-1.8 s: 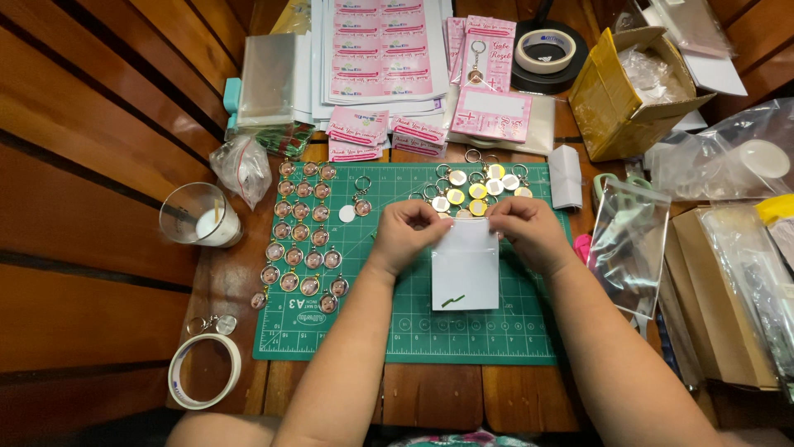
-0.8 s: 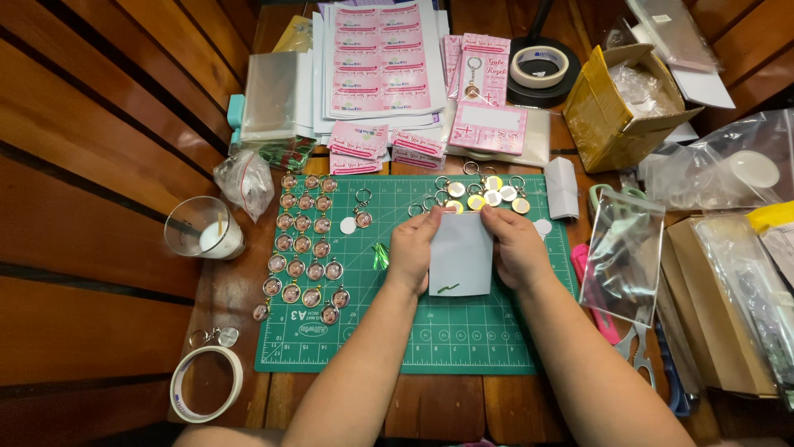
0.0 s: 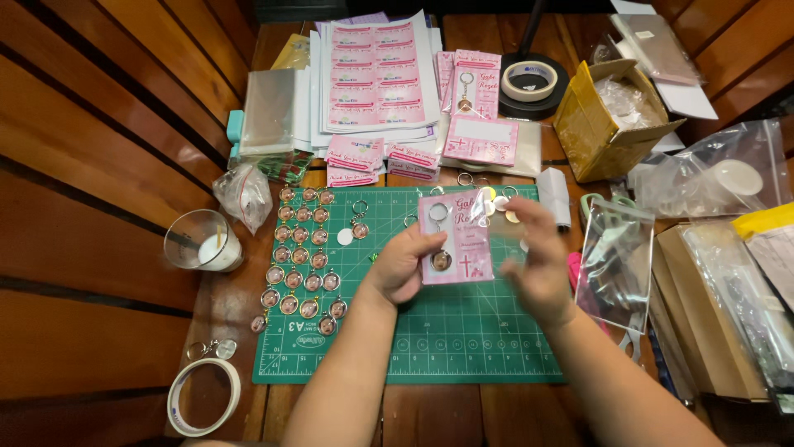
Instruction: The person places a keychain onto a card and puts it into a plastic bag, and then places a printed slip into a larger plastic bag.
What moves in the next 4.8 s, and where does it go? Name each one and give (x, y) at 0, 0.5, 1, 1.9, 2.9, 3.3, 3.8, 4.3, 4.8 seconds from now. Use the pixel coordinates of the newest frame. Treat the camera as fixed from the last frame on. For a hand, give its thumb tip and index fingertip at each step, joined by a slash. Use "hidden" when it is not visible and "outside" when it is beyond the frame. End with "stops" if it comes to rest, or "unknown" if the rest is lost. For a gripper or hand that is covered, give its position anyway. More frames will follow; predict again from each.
pink keychain card in clear sleeve: (455, 238) (458, 260) (466, 272) (449, 271) (455, 278) (478, 312) (452, 283) (447, 282) (444, 282)
left hand: (446, 235)/(454, 222) (451, 217)/(456, 209) (445, 212)/(455, 209) (431, 207)/(448, 222) (456, 227)/(458, 213) (492, 262)/(475, 224) (478, 297)/(479, 283) (487, 303)/(487, 276) (487, 315)/(487, 277)
right hand: (497, 267)/(491, 233) (473, 229)/(471, 211) (478, 227)/(471, 215) (467, 224)/(460, 219) (470, 244)/(469, 210) (505, 293)/(498, 248) (483, 288)/(485, 279) (500, 235)/(502, 229) (430, 169)/(421, 152)

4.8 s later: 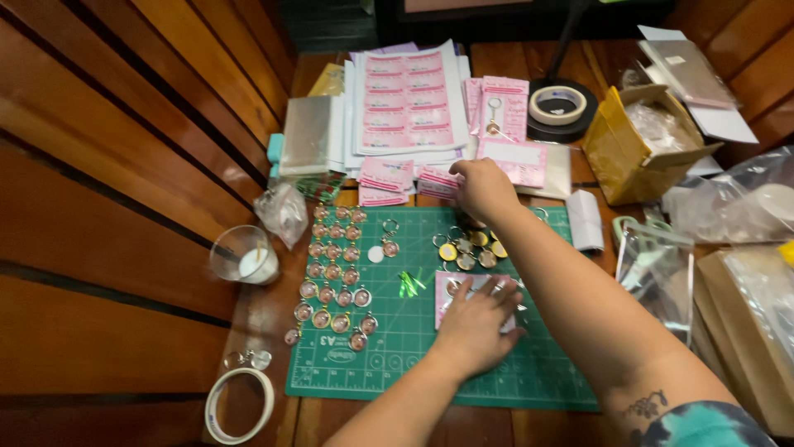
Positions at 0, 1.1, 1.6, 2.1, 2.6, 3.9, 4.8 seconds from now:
folded pink thank-you label: hidden (430, 230) (449, 247) (523, 230) (575, 273) (536, 283) (534, 294)
bunch of folded pink labels: (439, 183) (421, 234) (436, 249) (444, 213) (442, 177) (392, 174) (392, 174)
left hand: (520, 334)/(519, 296) (398, 236)/(405, 238) (434, 250)/(426, 246) (434, 208)/(405, 191) (430, 176)/(423, 158) (529, 256)/(522, 250) (519, 260)/(518, 260)
right hand: (462, 188)/(453, 172) (444, 241)/(427, 219) (445, 261)/(445, 235) (512, 232)/(512, 228) (560, 268)/(565, 262) (528, 244)/(528, 236) (521, 259)/(523, 261)

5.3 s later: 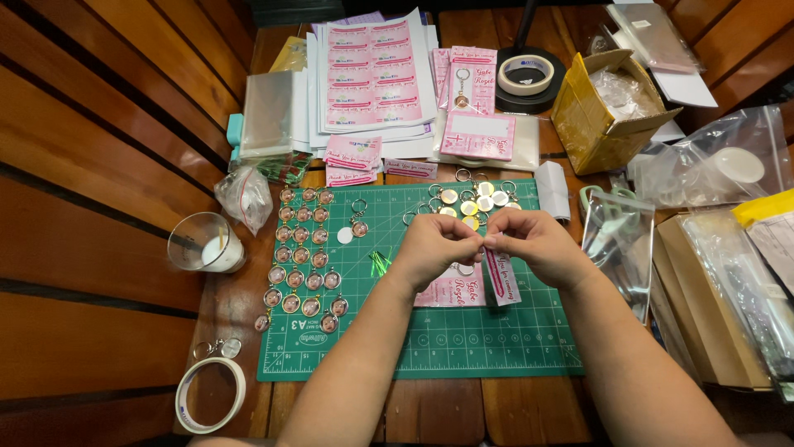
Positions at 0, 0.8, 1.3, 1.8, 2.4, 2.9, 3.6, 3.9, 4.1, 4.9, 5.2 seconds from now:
folded pink thank-you label: (501, 274) (505, 277) (508, 279) (492, 255) (478, 229) (480, 249) (476, 262) (500, 248) (510, 245) (550, 266) (519, 267)
left hand: (485, 245)/(481, 241) (480, 245)/(481, 243) (486, 245)/(483, 245) (475, 229)/(475, 229) (492, 236)/(482, 229) (465, 239)/(467, 239) (502, 261)/(489, 241) (487, 244)/(492, 249) (493, 252)/(487, 257) (487, 299)/(484, 271) (487, 295)/(486, 265)
right hand: (485, 242)/(490, 242) (484, 244)/(483, 238) (490, 243)/(490, 240) (477, 234)/(484, 228) (498, 222)/(496, 224) (502, 227)/(498, 235) (493, 257)/(489, 232) (505, 245)/(509, 234) (504, 234)/(517, 220) (543, 260)/(544, 240) (512, 261)/(510, 242)

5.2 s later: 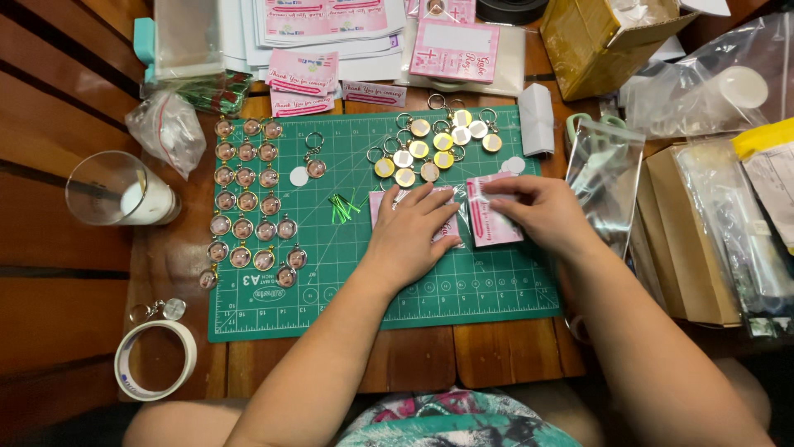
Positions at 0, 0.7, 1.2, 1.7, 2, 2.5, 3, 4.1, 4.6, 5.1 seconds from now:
folded pink thank-you label: (494, 210) (481, 213) (479, 214) (477, 214) stops
right hand: (486, 203)/(484, 182) (477, 208)/(470, 186) (474, 206)/(467, 186) (473, 207)/(465, 188) (474, 208)/(465, 189) (473, 208)/(465, 190) (474, 208)/(465, 190) (473, 210)/(465, 189) (465, 215)/(462, 191) (466, 214)/(464, 193)

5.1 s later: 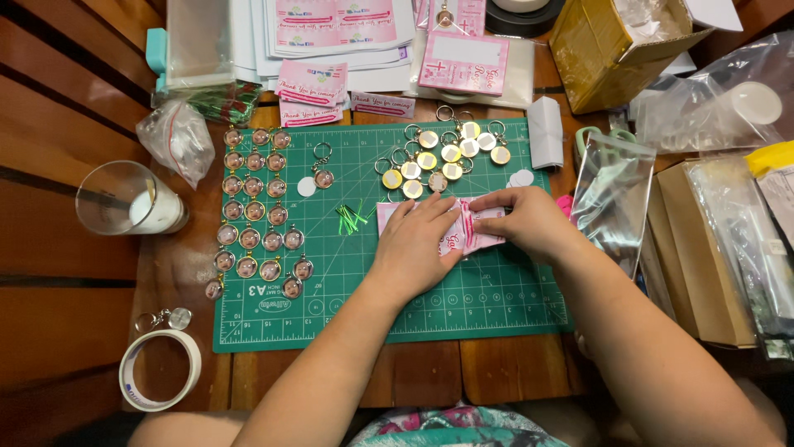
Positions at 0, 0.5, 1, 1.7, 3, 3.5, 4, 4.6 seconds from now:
folded pink thank-you label: (483, 223) (486, 216) (488, 208) (496, 200) (511, 220) (495, 223) (486, 223) (486, 223)
left hand: (460, 254)/(459, 212) (460, 252)/(460, 210) (462, 257)/(460, 209) (463, 259)/(462, 210) (479, 251)/(466, 213) (465, 244)/(464, 216) stops
right hand: (476, 226)/(473, 205) (475, 224)/(474, 204) (475, 214)/(472, 200) (493, 198)/(482, 188) (500, 227)/(500, 195) (485, 232)/(483, 201) stops

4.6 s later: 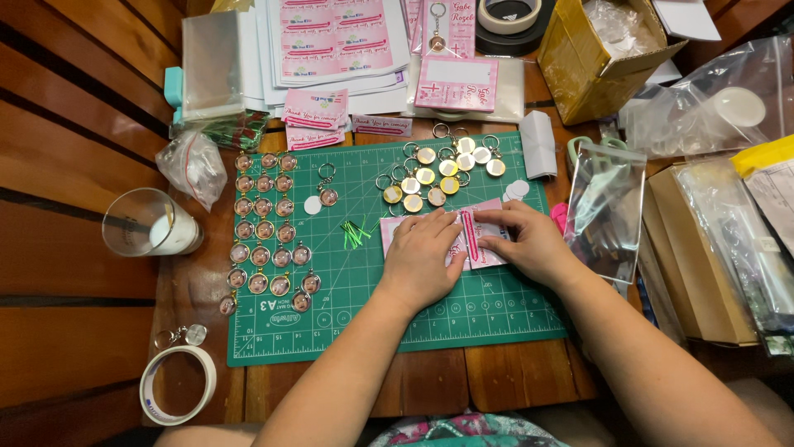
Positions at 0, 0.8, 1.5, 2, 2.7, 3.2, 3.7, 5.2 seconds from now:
folded pink thank-you label: (484, 233) (484, 234) (484, 233) (484, 233) (484, 233) (483, 228) (493, 207) (489, 234)
right hand: (479, 243)/(475, 215) (479, 243)/(476, 214) (479, 240)/(473, 213) (479, 242)/(475, 214) (478, 241)/(473, 215) (476, 235)/(472, 211) (484, 213)/(481, 195) (481, 244)/(476, 214)

